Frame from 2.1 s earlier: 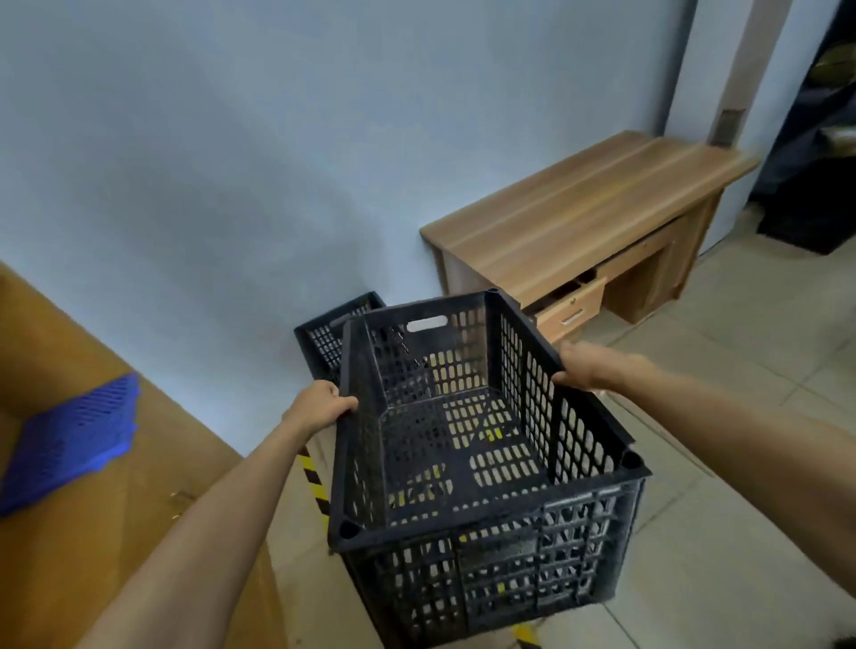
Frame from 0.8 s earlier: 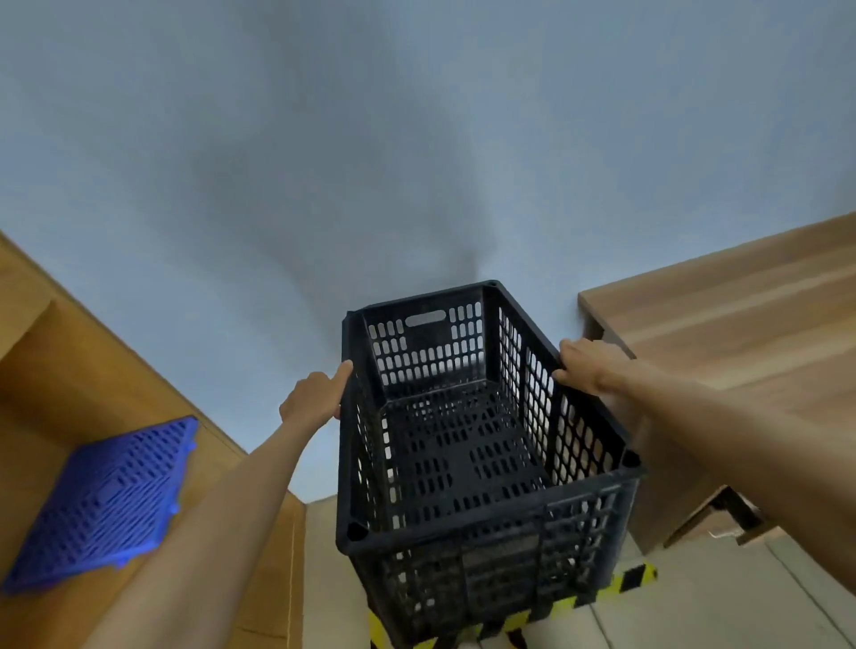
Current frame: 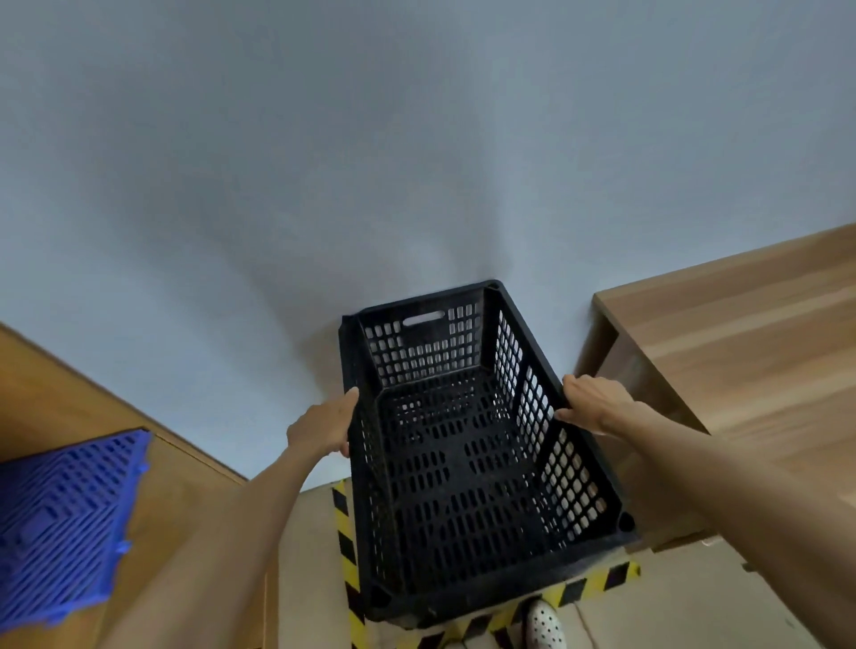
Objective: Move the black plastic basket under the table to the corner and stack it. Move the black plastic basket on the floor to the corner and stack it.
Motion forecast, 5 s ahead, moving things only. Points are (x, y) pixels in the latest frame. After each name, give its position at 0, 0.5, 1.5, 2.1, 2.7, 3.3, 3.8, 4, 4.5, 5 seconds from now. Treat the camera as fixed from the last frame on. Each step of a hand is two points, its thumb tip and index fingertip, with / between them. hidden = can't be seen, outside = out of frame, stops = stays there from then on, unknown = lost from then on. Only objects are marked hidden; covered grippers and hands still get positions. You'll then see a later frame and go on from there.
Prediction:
black plastic basket: (475, 455) (495, 436) (508, 441) (508, 440) (474, 469) (727, 633) (727, 633) (727, 633) hidden hidden
left hand: (356, 391)/(348, 443) (362, 423)/(352, 442) (367, 425)/(356, 438) (377, 429)/(354, 409) (375, 431)/(365, 385) (559, 432)/(580, 386) outside outside unknown
right hand: (551, 408)/(572, 391) (544, 396)/(557, 396) (552, 398)/(576, 397) (552, 397)/(575, 396) (560, 430)/(564, 384) (671, 535)/(691, 489) outside unknown

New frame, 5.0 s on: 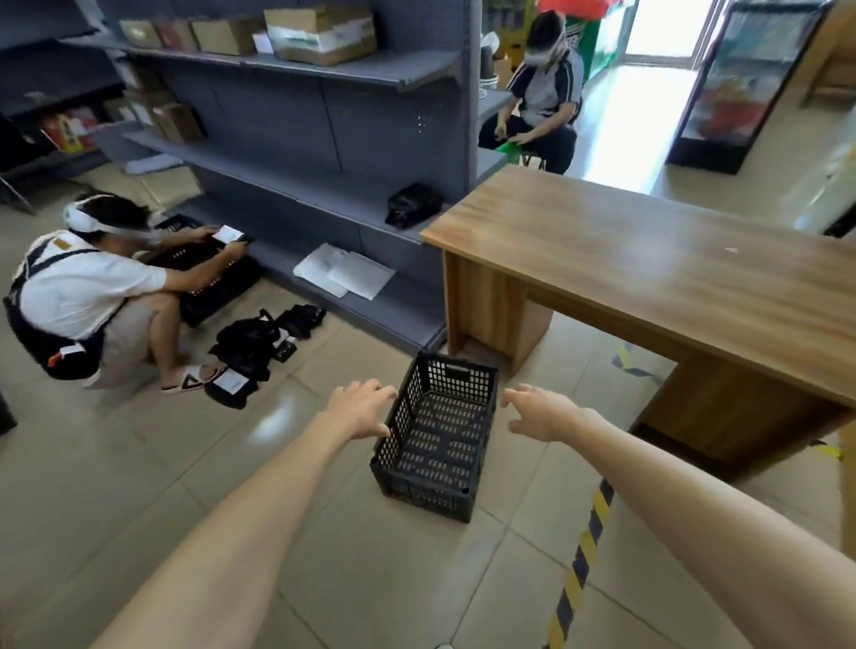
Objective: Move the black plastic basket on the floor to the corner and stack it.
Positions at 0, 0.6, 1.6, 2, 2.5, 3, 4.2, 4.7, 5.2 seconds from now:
black plastic basket: (437, 435) (437, 435) (437, 435) (437, 435) (437, 435) (443, 423) (444, 430) (407, 434) (380, 482)
left hand: (390, 430)/(396, 392) (513, 349)/(512, 328) (423, 302)/(415, 291) (411, 325)/(398, 331) (402, 378)/(398, 390) (408, 431)/(400, 447) (398, 442)/(406, 470) (374, 479)/(383, 504) (343, 593)/(346, 632)
right hand: (506, 424)/(502, 403) (619, 338)/(610, 326) (479, 267)/(471, 268) (452, 289)/(446, 293) (450, 329)/(448, 331) (458, 361)/(457, 355) (442, 356)/(455, 360) (411, 333)/(415, 336) (355, 342)/(354, 343)

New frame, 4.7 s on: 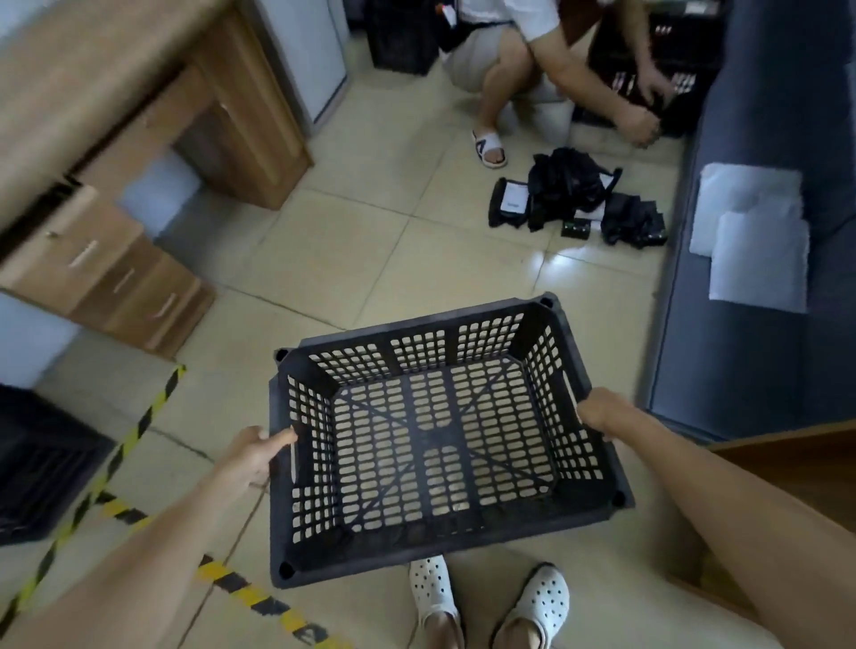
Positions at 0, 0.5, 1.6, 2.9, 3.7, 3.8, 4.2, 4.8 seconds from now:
black plastic basket: (441, 439) (304, 439) outside outside outside outside outside outside
left hand: (299, 430)/(276, 451) (19, 468)/(13, 480) outside outside outside outside outside outside
right hand: (579, 407)/(586, 415) (427, 331)/(446, 327) outside/(30, 127) outside outside outside outside outside

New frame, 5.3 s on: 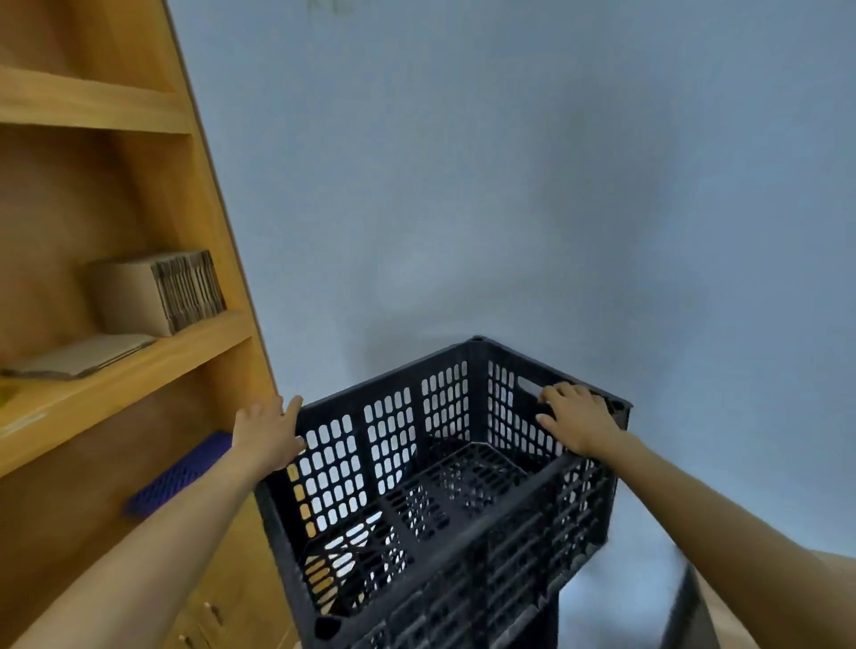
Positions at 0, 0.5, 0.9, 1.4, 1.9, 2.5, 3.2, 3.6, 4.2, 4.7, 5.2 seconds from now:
black plastic basket: (435, 495) (412, 520) (399, 557) (361, 557) (341, 532) (333, 529) (424, 555) (443, 548) (448, 542) (425, 531) (426, 539)
left hand: (305, 434)/(298, 392) (342, 454)/(352, 408) (353, 517)/(360, 466) (310, 492)/(329, 448) (284, 466)/(307, 422) (266, 459)/(294, 427) (316, 471)/(311, 466) (313, 482)/(307, 474) (318, 478)/(307, 493) (307, 466)/(301, 467) (303, 471)/(302, 467)
right hand: (538, 413)/(543, 399) (516, 453)/(523, 446) (532, 553)/(554, 513) (466, 532)/(507, 497) (413, 572)/(465, 509) (422, 575)/(452, 491) (573, 583)/(605, 497) (585, 552)/(597, 473) (592, 527)/(596, 446) (563, 535)/(568, 475) (566, 559)/(567, 496)

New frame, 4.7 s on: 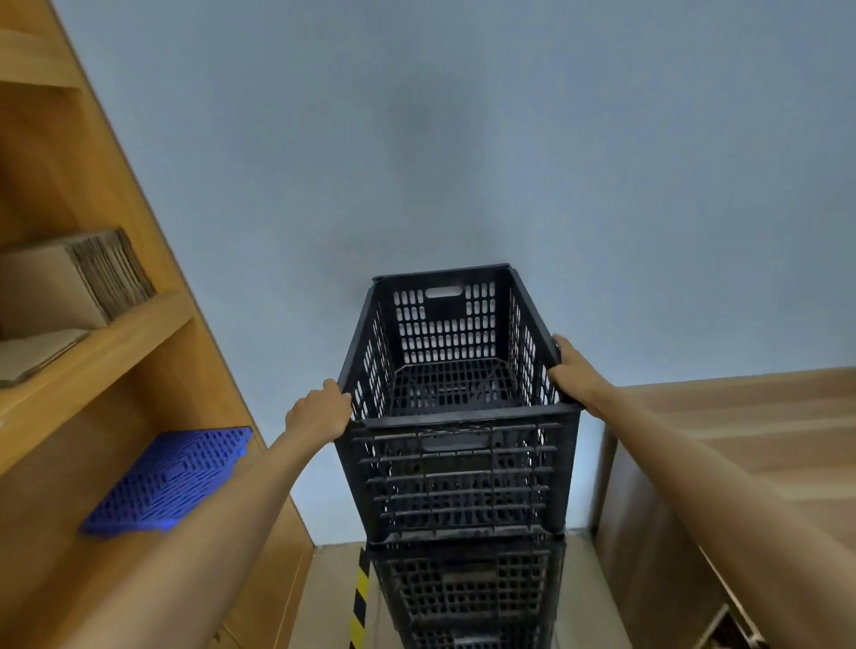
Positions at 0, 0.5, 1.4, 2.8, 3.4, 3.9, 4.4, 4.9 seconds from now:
black plastic basket: (457, 408) (462, 412) (470, 417) (507, 365) (541, 368) (545, 375) stops
left hand: (342, 390)/(331, 396) (340, 394)/(331, 396) (352, 395)/(329, 386) (559, 329)/(533, 335) (576, 355)/(544, 346) (579, 361)/(550, 359) (602, 365)/(561, 362) (597, 353)/(564, 376)
right hand: (558, 376)/(549, 341) (566, 387)/(555, 351) (557, 387)/(553, 347) (576, 312)/(541, 308) (566, 320)/(539, 317) (565, 333)/(552, 322) (577, 334)/(552, 321) (579, 332)/(567, 324)

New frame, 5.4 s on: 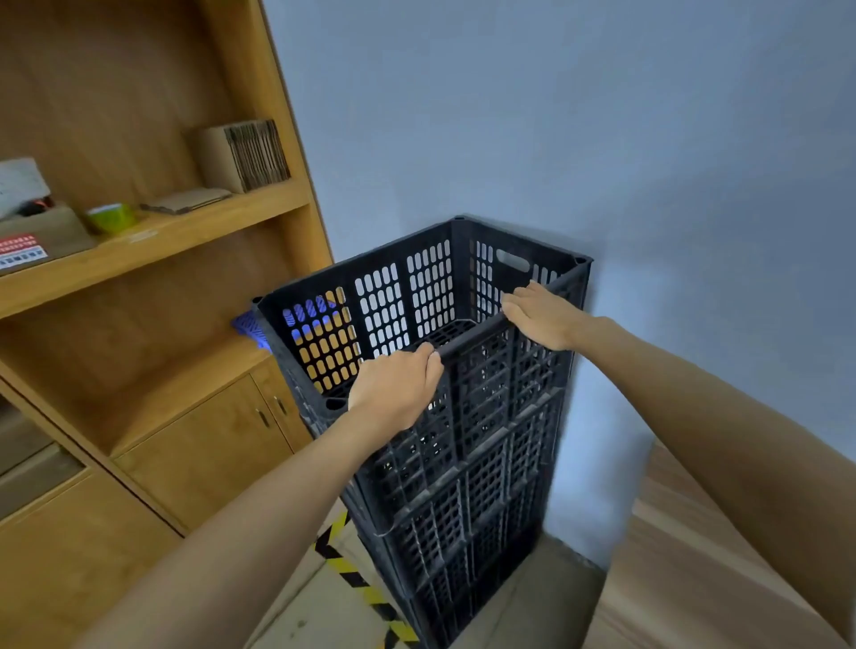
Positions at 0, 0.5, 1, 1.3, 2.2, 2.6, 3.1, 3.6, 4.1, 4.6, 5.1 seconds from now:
black plastic basket: (428, 355) (434, 355) (391, 343) (382, 347) (347, 352) (324, 353) (306, 356) (308, 358) (361, 336) (390, 329) (416, 325)
left hand: (429, 348)/(418, 363) (425, 346)/(405, 365) (322, 341)/(312, 354) (312, 337)/(284, 368) (286, 355)/(279, 368) (258, 328)/(235, 362) (250, 331)/(227, 363) (266, 311)/(244, 332) (312, 282)/(296, 305) (336, 289)/(348, 314) (365, 285)/(341, 313)
right hand: (510, 295)/(519, 319) (477, 326)/(491, 309) (385, 347)/(442, 343) (382, 345)/(438, 343) (355, 351)/(419, 357) (318, 357)/(377, 367) (298, 361)/(361, 376) (277, 361)/(330, 388) (344, 344)/(383, 337) (396, 340)/(443, 335) (418, 338)/(460, 323)

